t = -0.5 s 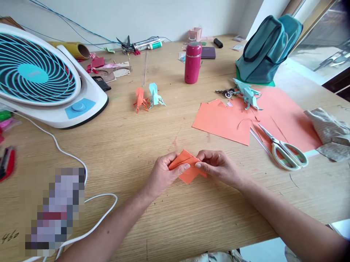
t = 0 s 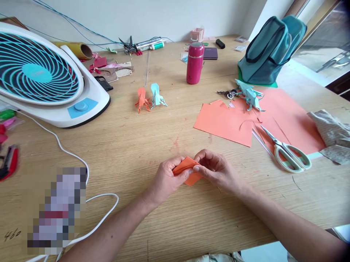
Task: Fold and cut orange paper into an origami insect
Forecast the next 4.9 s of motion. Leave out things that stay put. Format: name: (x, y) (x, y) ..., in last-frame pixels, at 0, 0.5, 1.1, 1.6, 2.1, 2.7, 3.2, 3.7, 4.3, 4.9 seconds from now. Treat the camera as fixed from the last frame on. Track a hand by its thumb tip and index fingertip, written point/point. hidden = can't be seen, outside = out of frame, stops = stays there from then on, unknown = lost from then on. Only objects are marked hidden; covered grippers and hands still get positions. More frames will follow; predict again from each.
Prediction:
folded orange origami paper: (188, 170) (191, 172) (199, 173) (189, 160) (189, 159) (187, 161) (187, 160) (188, 157) (188, 154) (186, 156)
left hand: (194, 169)/(190, 174) (195, 172)/(187, 179) (195, 171)/(192, 182) (183, 157)/(188, 166) (177, 154)/(174, 153) (176, 155)/(175, 158) (174, 154)/(176, 157) (173, 158)/(179, 157) (174, 158)/(180, 153) (173, 160)/(178, 156)
right hand: (194, 167)/(197, 169) (194, 164)/(200, 170) (203, 153)/(205, 162) (198, 158)/(198, 165) (198, 158)/(195, 149) (199, 162)/(197, 166) (198, 161)/(196, 166) (199, 157)/(196, 161) (199, 159)/(192, 148) (198, 164)/(194, 159)

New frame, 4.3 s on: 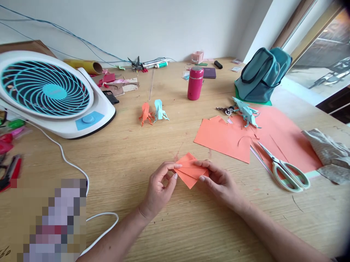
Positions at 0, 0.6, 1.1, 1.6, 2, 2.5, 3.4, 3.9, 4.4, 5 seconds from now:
left hand: (175, 174)/(181, 168) (174, 176)/(180, 172) (176, 179)/(183, 178) (176, 180)/(180, 181) (181, 180)/(181, 181) (182, 179)/(181, 182) (189, 178)/(184, 182) (193, 181)/(190, 180) (192, 181)/(190, 179) (197, 186)/(196, 176)
right hand: (199, 176)/(193, 164) (198, 181)/(195, 176) (199, 181)/(197, 180) (198, 184)/(199, 182) (200, 179)/(203, 182) (199, 174)/(206, 176) (196, 175)/(200, 155) (193, 178)/(200, 156) (196, 173)/(201, 152) (194, 181)/(199, 162)

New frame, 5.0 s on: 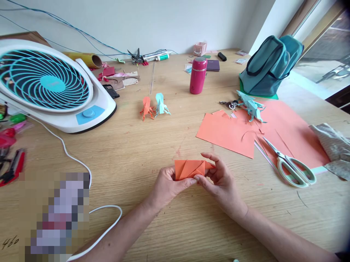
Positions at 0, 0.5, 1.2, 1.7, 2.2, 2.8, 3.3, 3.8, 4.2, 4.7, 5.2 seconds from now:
folded orange origami paper: (190, 169) (190, 171) (191, 169) (192, 166) (193, 166) (195, 164) (196, 161) (196, 160) (195, 158) (193, 166) (192, 165)
left hand: (200, 180)/(199, 170) (196, 178)/(195, 174) (193, 178)/(193, 173) (189, 177)/(190, 176) (190, 177)/(187, 178) (189, 174)/(183, 180) (189, 175)/(182, 179) (187, 172)/(182, 177) (183, 166)/(181, 171) (190, 175)/(188, 175) (190, 174)/(184, 177)
right hand: (196, 175)/(201, 156) (195, 176)/(198, 157) (198, 174)/(202, 158) (200, 171)/(201, 155) (200, 169)/(202, 174) (202, 167)/(205, 174) (202, 167)/(205, 171) (202, 166)/(202, 167) (204, 164)/(198, 160) (194, 176)/(196, 170) (194, 176)/(192, 170)

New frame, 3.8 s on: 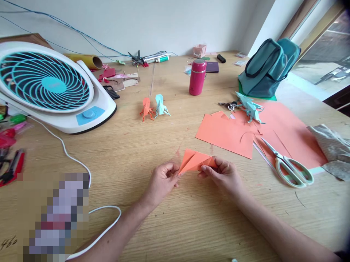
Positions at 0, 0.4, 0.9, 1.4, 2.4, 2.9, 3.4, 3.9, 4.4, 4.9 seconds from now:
folded orange origami paper: (195, 161) (194, 158) (192, 167) (191, 166) (194, 169) (194, 168) (195, 171) (195, 175) (196, 176) (198, 181)
left hand: (186, 173)/(181, 177) (182, 167)/(180, 172) (189, 175)/(187, 176) (189, 174)/(183, 177) (189, 177)/(188, 182) (188, 170)/(186, 178) (190, 173)/(186, 181) (188, 173)/(188, 177) (187, 171)/(191, 172) (185, 175)/(190, 173)
right hand: (200, 166)/(200, 168) (203, 164)/(197, 160) (193, 176)/(195, 170) (192, 176)/(191, 171) (197, 170)/(198, 176) (195, 173)/(198, 177) (195, 172)/(198, 179) (196, 171)/(195, 177) (200, 170)/(195, 170) (204, 171)/(199, 174)

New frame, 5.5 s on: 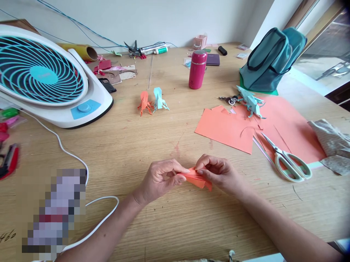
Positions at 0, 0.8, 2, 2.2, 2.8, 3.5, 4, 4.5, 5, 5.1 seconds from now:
folded orange origami paper: (197, 178) (194, 172) (194, 171) (194, 172) (195, 178) (196, 175) (196, 183) (194, 179) (192, 174) (191, 174)
left hand: (186, 177)/(189, 175) (184, 169)/(185, 174) (188, 169)/(188, 171) (188, 168)/(188, 171) (187, 171)/(187, 178) (187, 167)/(188, 170) (187, 169)/(185, 177) (183, 163)/(180, 171) (181, 159)/(176, 167) (184, 161)/(178, 167)
right hand: (198, 170)/(199, 174) (197, 167)/(196, 164) (200, 163)/(201, 170) (200, 164)/(201, 170) (190, 172)/(196, 175) (195, 167)/(198, 172) (190, 174)/(195, 177) (193, 168)/(196, 175) (194, 165)/(194, 172) (195, 165)/(194, 172)

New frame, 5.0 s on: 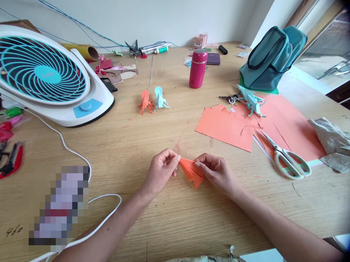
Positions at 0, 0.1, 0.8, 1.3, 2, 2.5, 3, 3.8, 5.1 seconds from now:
folded orange origami paper: (192, 171) (192, 171) (193, 156) (199, 158) (205, 160) (204, 163) (203, 166) (204, 160) (195, 155)
left hand: (181, 157)/(177, 165) (184, 159)/(179, 164) (184, 157)/(178, 165) (198, 175)/(190, 180) (201, 178)/(195, 184) (203, 178)/(200, 188) (202, 175)/(201, 189) (202, 175)/(198, 187) (196, 172)/(193, 175)
right hand: (195, 162)/(194, 169) (195, 162)/(194, 169) (194, 164)/(192, 162) (199, 164)/(199, 171) (199, 161)/(197, 174) (196, 164)/(193, 176) (195, 164)/(194, 180) (201, 156)/(202, 176) (210, 155)/(194, 146)

